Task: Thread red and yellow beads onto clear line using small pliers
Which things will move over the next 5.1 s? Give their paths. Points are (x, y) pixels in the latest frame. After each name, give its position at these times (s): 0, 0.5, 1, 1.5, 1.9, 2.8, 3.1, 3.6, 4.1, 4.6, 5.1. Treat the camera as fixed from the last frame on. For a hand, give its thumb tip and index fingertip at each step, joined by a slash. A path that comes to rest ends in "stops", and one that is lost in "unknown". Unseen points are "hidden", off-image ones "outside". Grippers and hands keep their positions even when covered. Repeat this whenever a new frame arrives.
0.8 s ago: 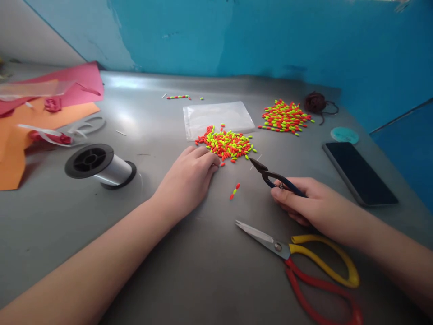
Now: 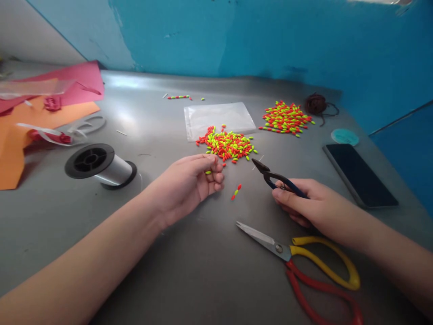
small blue-handled pliers: (272, 177) (272, 177) (272, 177) (272, 177) (271, 177) (271, 177) (272, 178) (272, 178) (271, 178) (270, 193) (267, 197)
clear line strung with beads: (236, 192) (236, 192) (236, 193) (235, 195) (236, 190) (236, 191) (236, 191) (236, 191) (235, 192) (229, 207) (224, 216)
thin metal needle: (258, 163) (258, 164) (258, 164) (258, 163) (258, 162) (258, 163) (258, 163) (258, 163) (257, 165) (249, 178) (243, 185)
yellow bead: (208, 172) (209, 177) (215, 174) hidden hidden hidden (222, 165) (220, 167) (221, 166) hidden hidden
left hand: (220, 160)/(219, 163) (220, 172)/(221, 166) (224, 181)/(225, 167) (226, 165)/(232, 168) (224, 159)/(229, 172) (226, 164)/(235, 167) (227, 155)/(230, 174) (225, 161)/(225, 176) (226, 157)/(217, 181) (239, 171)/(234, 177) (237, 172)/(237, 172)
right hand: (268, 190)/(287, 206) (267, 193)/(286, 207) (268, 191)/(287, 206) (267, 191)/(287, 206) (267, 193)/(287, 207) (267, 192)/(288, 207) (267, 191)/(286, 207) (267, 195)/(286, 207) (267, 196)/(285, 208) (265, 205)/(274, 215) (265, 209)/(281, 222)

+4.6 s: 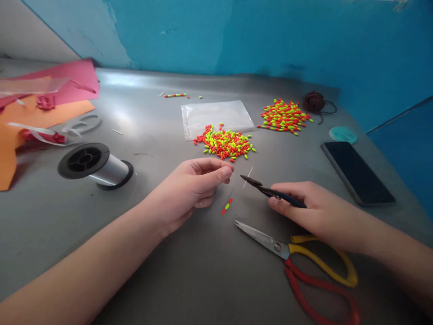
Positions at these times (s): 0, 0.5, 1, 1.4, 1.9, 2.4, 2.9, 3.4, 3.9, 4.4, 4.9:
small blue-handled pliers: (268, 191) (265, 196) (262, 204) (261, 209) (261, 209) (261, 209) (260, 209) (260, 209) (260, 208) (261, 208) (273, 193)
clear line strung with beads: (227, 206) (222, 215) (218, 225) (215, 232) (215, 232) (214, 232) (214, 232) (215, 231) (213, 233) (214, 232) (218, 225)
thin metal needle: (248, 177) (241, 184) (237, 196) (236, 206) (236, 207) (235, 207) (235, 207) (235, 207) hidden hidden hidden
left hand: (238, 170)/(232, 176) (235, 171)/(235, 171) (241, 176)/(237, 182) (245, 180)/(240, 181) (245, 182)/(241, 182) (244, 181)/(240, 183) (248, 185)/(243, 186) (251, 188)/(240, 174) (252, 190)/(229, 178) (254, 196)/(230, 181) (244, 185)/(223, 175)
right hand: (264, 204)/(273, 214) (264, 207)/(279, 221) (264, 214)/(280, 225) (271, 221)/(281, 228) (272, 221)/(281, 228) (272, 220)/(282, 227) (273, 220)/(281, 227) (276, 218)/(285, 227) (272, 218)/(284, 228) (265, 217)/(275, 226) (270, 205)/(275, 210)

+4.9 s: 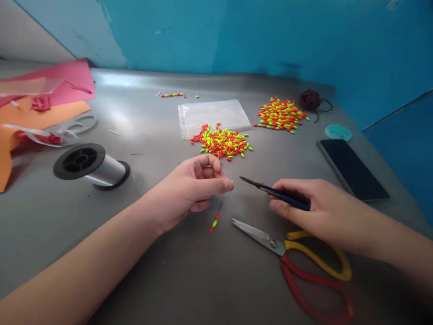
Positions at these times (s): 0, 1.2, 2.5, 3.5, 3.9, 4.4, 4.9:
small blue-handled pliers: (269, 190) (263, 198) (264, 190) (263, 196) (261, 192) (261, 191) (262, 181)
clear line strung with beads: (214, 223) (213, 232) (217, 221) (222, 220) (221, 219) (223, 217) (225, 205)
thin metal needle: hidden (235, 204) hidden (241, 177) (241, 175) (241, 173) (245, 166)
left hand: (239, 183)/(219, 173) (244, 202)/(227, 184) (247, 181)/(238, 196) (245, 182)/(235, 200) (243, 182)/(226, 193) (243, 182)/(232, 192) (240, 181)/(226, 192)
right hand: (266, 202)/(272, 208) (261, 208)/(272, 216) (259, 198)/(272, 212) (260, 204)/(272, 221) (258, 203)/(267, 219) (259, 201)/(264, 216) (259, 194)/(268, 210)

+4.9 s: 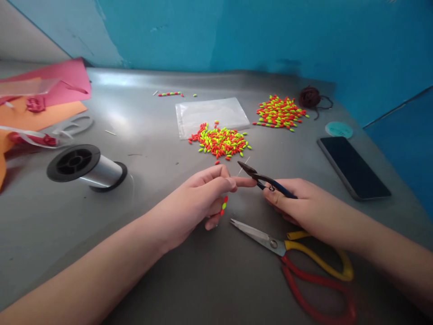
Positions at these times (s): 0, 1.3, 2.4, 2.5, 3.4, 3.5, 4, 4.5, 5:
small blue-handled pliers: (261, 181) (262, 182) (257, 206) stops
clear line strung with beads: (224, 206) (223, 195) (210, 228) (210, 228) (208, 232) stops
yellow bead: hidden (229, 188) (218, 220) (218, 220) (216, 224) stops
red bead: hidden (207, 179) (229, 182) (230, 182) (233, 189) stops
left hand: (239, 181)/(224, 193) (216, 190)/(215, 165) (236, 179)/(232, 172) (237, 178)/(231, 171) (240, 177)/(228, 171) (240, 176)/(228, 170) (239, 178)/(228, 173) stops
right hand: (259, 194)/(268, 210) (258, 199)/(279, 209) (265, 215)/(282, 227) (265, 214)/(282, 226) (269, 219)/(282, 231) stops

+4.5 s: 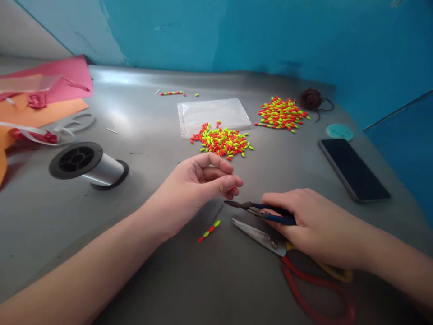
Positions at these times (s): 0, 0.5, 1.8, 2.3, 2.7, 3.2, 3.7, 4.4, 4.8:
small blue-handled pliers: (256, 209) (256, 209) (256, 210) (256, 209) (256, 209) (257, 208) (258, 206) (270, 187) (261, 189)
clear line strung with beads: (209, 232) (209, 232) (208, 233) (208, 233) (208, 233) (209, 232) (211, 230) (216, 214) (214, 221)
yellow bead: (217, 223) (217, 224) (216, 225) (217, 225) (216, 224) (217, 223) (217, 221) (218, 204) (218, 212)
red bead: (234, 190) (234, 190) (237, 193) (236, 189) (237, 190) (236, 189) (236, 191) (229, 175) (232, 176)
left hand: (241, 176)/(230, 173) (244, 177)/(231, 174) (245, 182)/(235, 177) (242, 179)/(238, 175) (243, 186)/(234, 173) (242, 187)/(222, 179) (240, 189)/(217, 181) (234, 171)/(220, 169) (242, 184)/(230, 172)
right hand: (266, 218)/(282, 229) (268, 219)/(281, 230) (269, 219)/(280, 230) (268, 217)/(280, 230) (267, 216)/(281, 229) (268, 215)/(282, 228) (267, 214)/(283, 228) (273, 200)/(275, 201) (268, 201)/(261, 191)

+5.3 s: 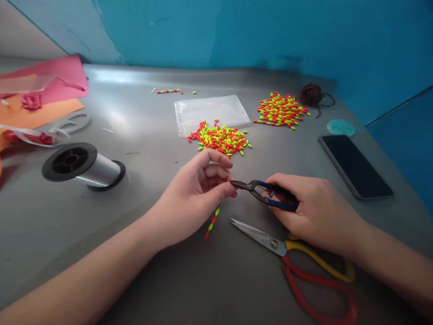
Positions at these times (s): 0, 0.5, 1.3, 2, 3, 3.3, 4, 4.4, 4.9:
small blue-handled pliers: (260, 190) (264, 184) (267, 181) (266, 188) (262, 189) (262, 187) (264, 179) (268, 168) (270, 165)
clear line strung with beads: (212, 223) (217, 220) (229, 222) (227, 218) (230, 226) (229, 223) (232, 210) (235, 189) (237, 190)
thin metal needle: hidden hidden hidden hidden hidden (239, 179) (244, 168) (254, 155) (255, 154)
yellow bead: (217, 211) (221, 210) (231, 212) (230, 208) (232, 215) (232, 210) (234, 200) (238, 183) (241, 183)
red bead: (234, 177) (238, 178) (237, 182) (240, 184) hidden hidden (236, 192) (242, 176) (245, 175)
left hand: (240, 184)/(231, 170) (239, 174)/(238, 181) (240, 178)/(236, 189) (241, 182)/(243, 195) (241, 183)/(238, 195) (240, 182)/(237, 195) (242, 184)/(233, 199) (240, 187)/(246, 199) (240, 209)/(255, 207)
right hand: (269, 200)/(269, 201) (267, 193)/(275, 201) (267, 190)/(277, 201) (263, 199)/(276, 212) (264, 198)/(265, 215) (264, 199)/(265, 213) (264, 190)/(271, 206) (260, 183)/(282, 198) (260, 183)/(281, 196)

